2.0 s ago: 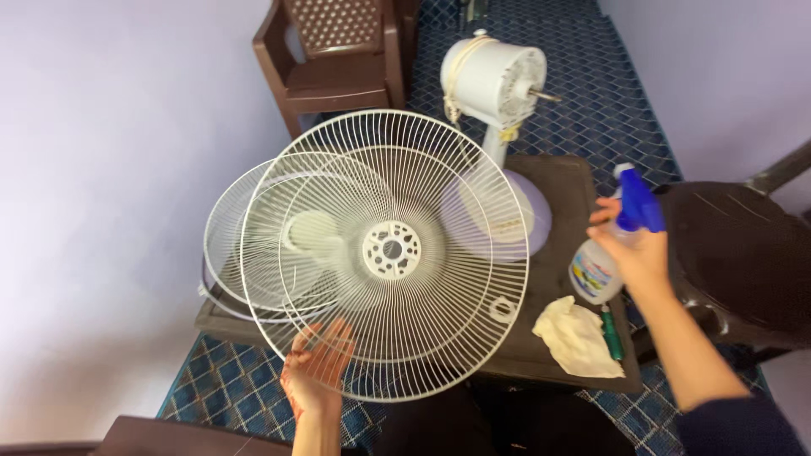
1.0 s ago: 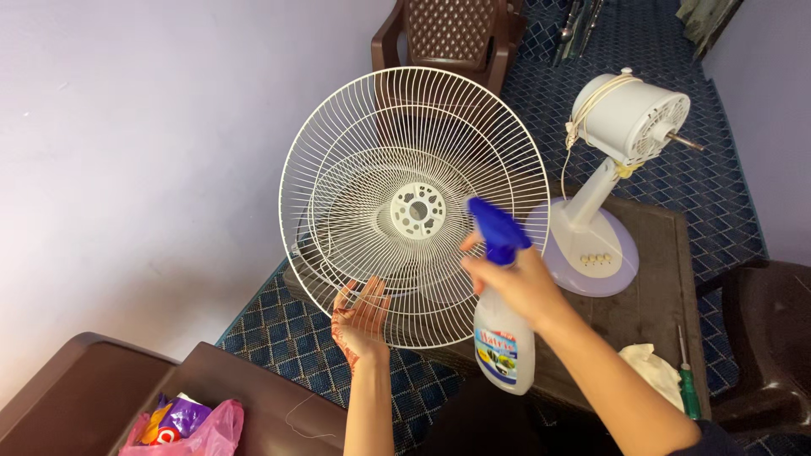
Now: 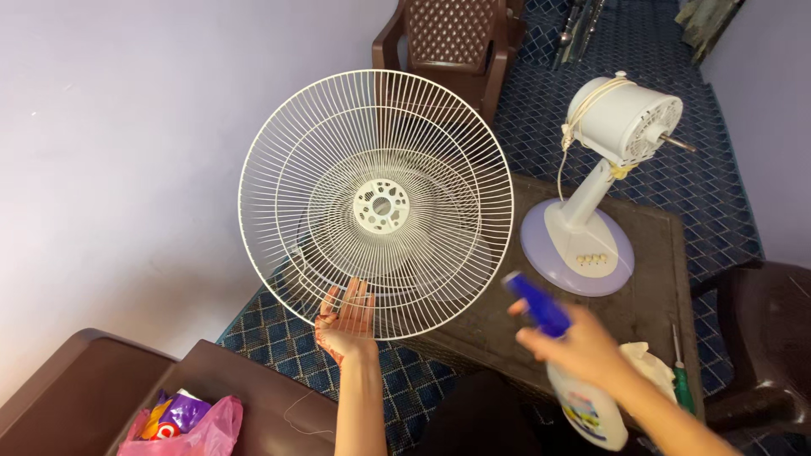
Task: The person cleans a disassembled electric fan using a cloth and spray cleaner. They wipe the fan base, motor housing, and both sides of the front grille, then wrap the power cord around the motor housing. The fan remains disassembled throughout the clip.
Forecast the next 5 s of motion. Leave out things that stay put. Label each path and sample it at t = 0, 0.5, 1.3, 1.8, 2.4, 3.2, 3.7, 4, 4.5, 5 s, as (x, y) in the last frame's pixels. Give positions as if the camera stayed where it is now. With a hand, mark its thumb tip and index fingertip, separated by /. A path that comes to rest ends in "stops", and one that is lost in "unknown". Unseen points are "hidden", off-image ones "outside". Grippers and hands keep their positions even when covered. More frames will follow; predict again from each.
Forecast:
white wire fan grille with perforated hub: (380, 206) (393, 217) (430, 228) (466, 242) (538, 266) (569, 295) (582, 336) (573, 390) (563, 412) outside
spray bottle with blue nozzle: (570, 371) (681, 275) (704, 290) stops
cream cleaning cloth: (648, 369) (648, 369) (644, 363) (717, 306) (679, 267) (758, 277) outside outside outside (680, 443)
left hand: (335, 312)/(334, 286) (336, 316)/(346, 291) (352, 318)/(366, 296) (354, 307)/(383, 295) (390, 305)/(423, 298) (410, 303)/(442, 303) (418, 301)/(453, 311) (434, 334)/(445, 339) (509, 280)/(495, 268) (472, 338)/(471, 329)
right hand: (520, 338)/(515, 316) (669, 245)/(687, 234) (608, 377)/(610, 344) (649, 307)/(659, 292) (609, 275)/(596, 246) (648, 263)/(646, 247) (810, 318)/outside (762, 382)/(772, 367) (750, 406)/(762, 393) (613, 412)/(609, 390)

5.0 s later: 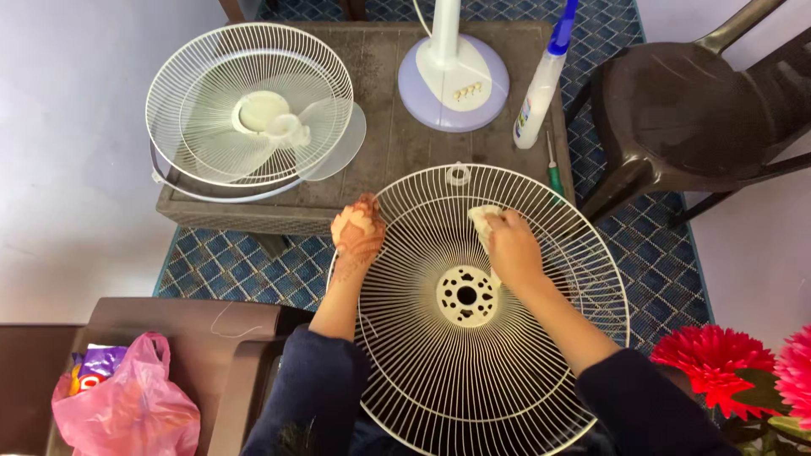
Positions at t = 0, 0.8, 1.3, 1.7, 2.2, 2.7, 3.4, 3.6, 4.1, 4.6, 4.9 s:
white wire fan grille with perforated hub: (469, 298) (467, 292) (474, 286) (479, 281) (482, 278) (487, 276) (485, 295) (486, 300) (480, 297) (482, 308) (475, 305)
cream cleaning cloth: (484, 225) (453, 246) (452, 232) (423, 261) (410, 269) (408, 214) (427, 207) (453, 239) (452, 251) (436, 284) (502, 321)
left hand: (376, 213)/(373, 205) (369, 209)/(372, 206) (352, 200)/(377, 191) (370, 215)/(380, 179) (374, 203)/(388, 186) (374, 198)/(391, 183) (377, 224)/(392, 195) (378, 229)/(390, 202) (371, 218)/(381, 207) (369, 231)/(374, 229) (369, 235)/(366, 225)
right hand: (494, 232)/(489, 215) (477, 254)/(465, 243) (473, 243)/(463, 233) (440, 274)/(428, 266) (427, 274)/(415, 267) (415, 232)/(407, 226) (439, 227)/(429, 215) (460, 252)/(456, 245) (465, 272)/(461, 263) (448, 304)/(440, 287) (503, 322)/(497, 303)

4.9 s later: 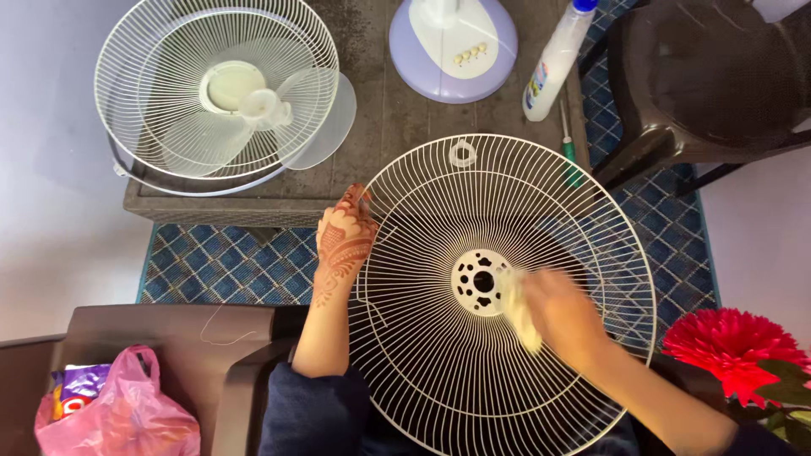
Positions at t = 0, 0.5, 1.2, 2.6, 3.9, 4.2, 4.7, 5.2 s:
white wire fan grille with perforated hub: (485, 284) (475, 265) (457, 260) (460, 259) stops
cream cleaning cloth: (517, 304) (496, 254) (398, 231) (433, 307) (480, 349) (571, 286) (560, 254) (497, 314)
left hand: (366, 212)/(361, 201) (358, 204)/(347, 182) (331, 190)/(324, 194) (336, 192)/(333, 190) (329, 180)/(325, 190) (331, 188)/(329, 187) (332, 191)/(327, 188) (341, 198)/(329, 187)
right hand: (518, 305)/(510, 285) (495, 260)/(493, 241) (405, 256)/(398, 236) (451, 342)/(426, 329) (493, 363)/(482, 359) (565, 309)/(562, 306) (554, 270)/(545, 266) (521, 333)/(503, 319)

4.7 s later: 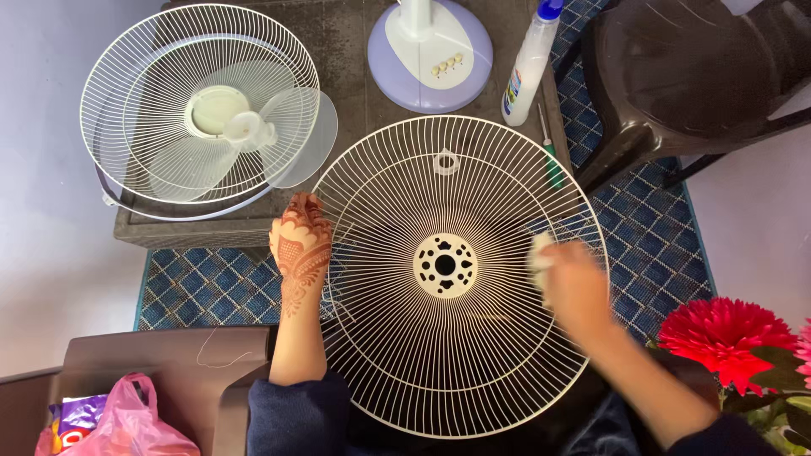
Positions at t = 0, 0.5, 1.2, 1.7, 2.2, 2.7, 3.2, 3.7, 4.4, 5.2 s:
cream cleaning cloth: (541, 258) (482, 322) (472, 271) (486, 208) (421, 170) (489, 204) (474, 228) (485, 236) (467, 298) (464, 232)
left hand: (315, 209)/(311, 206) (325, 216)/(313, 205) (319, 211)/(312, 207) (320, 204)/(317, 205) (335, 211)/(327, 213) (340, 193)/(333, 200) (446, 301)/(425, 222) (450, 306)/(426, 223) stops
right hand: (536, 275)/(528, 270) (506, 338)/(488, 326) (481, 293)/(474, 279) (499, 216)/(498, 207) (427, 204)/(411, 197) (489, 203)/(482, 202) (483, 264)/(472, 246) (495, 268)/(482, 246) (477, 303)/(465, 297) (471, 269)/(470, 274)

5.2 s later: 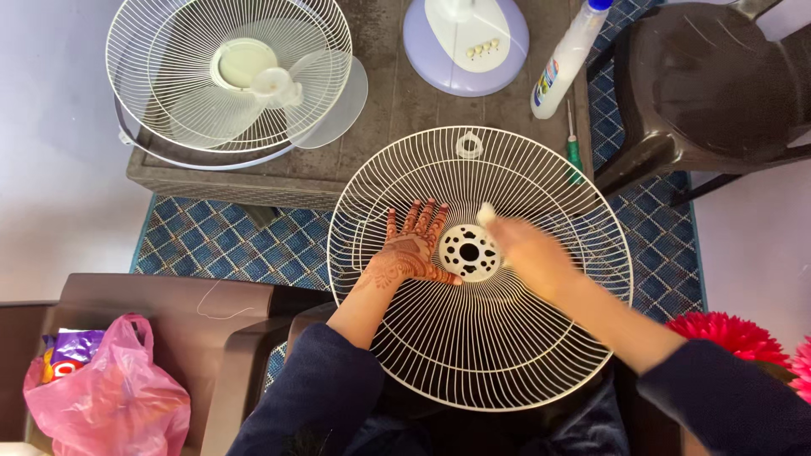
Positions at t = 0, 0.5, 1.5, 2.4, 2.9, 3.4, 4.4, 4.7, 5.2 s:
white wire fan grille with perforated hub: (471, 255) (475, 255) (473, 257) (477, 260) (478, 259) (477, 261) (460, 271) (466, 271) (468, 270)
cream cleaning cloth: (487, 217) (509, 184) (542, 183) (536, 185) (509, 195) (494, 198) (519, 258) (530, 247) (541, 187)
left hand: (459, 290)/(445, 207) (461, 289)/(445, 207) (462, 292)/(446, 212) (464, 296)/(448, 213) (467, 294)/(451, 212) (466, 298)/(450, 213) (395, 174)/(382, 158) (463, 296)/(447, 216) (468, 304)/(449, 217)
right hand: (490, 252)/(486, 259) (484, 227)/(503, 189) (536, 200)/(539, 187) (531, 204)/(528, 195) (518, 204)/(510, 199) (503, 216)/(493, 208) (527, 267)/(525, 258) (537, 244)/(533, 234) (540, 216)/(532, 198)

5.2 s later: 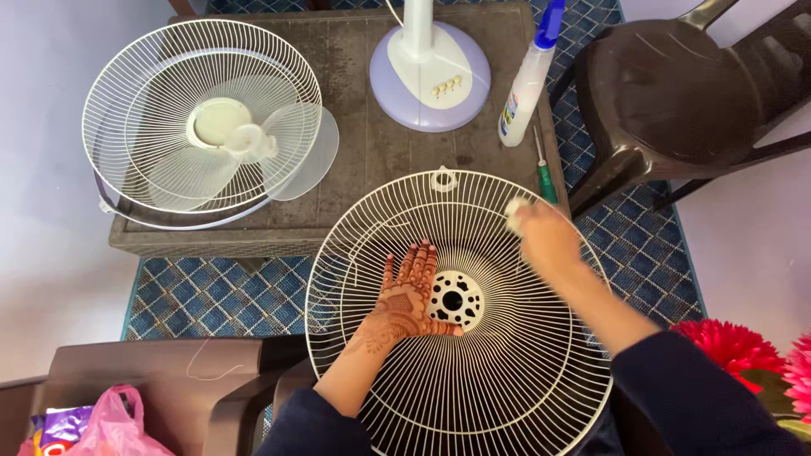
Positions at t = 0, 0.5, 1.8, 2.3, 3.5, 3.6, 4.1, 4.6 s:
white wire fan grille with perforated hub: (454, 303) (452, 305) (453, 303) (456, 298) (457, 299) (457, 299) (465, 307) (483, 317)
cream cleaning cloth: (516, 213) (481, 245) (490, 285) (440, 311) (477, 214) (496, 228) (500, 230) (483, 222)
left hand: (457, 339)/(430, 250) (458, 338)/(429, 250) (429, 341)/(413, 251) (429, 348)/(416, 255) (428, 351)/(414, 256) (429, 350)/(414, 255) (399, 268)/(368, 226) (366, 233)/(372, 244)
right hand: (518, 241)/(508, 224) (495, 257)/(488, 244) (490, 326)/(472, 306) (460, 315)/(439, 314) (479, 239)/(477, 234) (490, 264)/(490, 247) (496, 258)/(500, 248) (484, 235)/(482, 218)

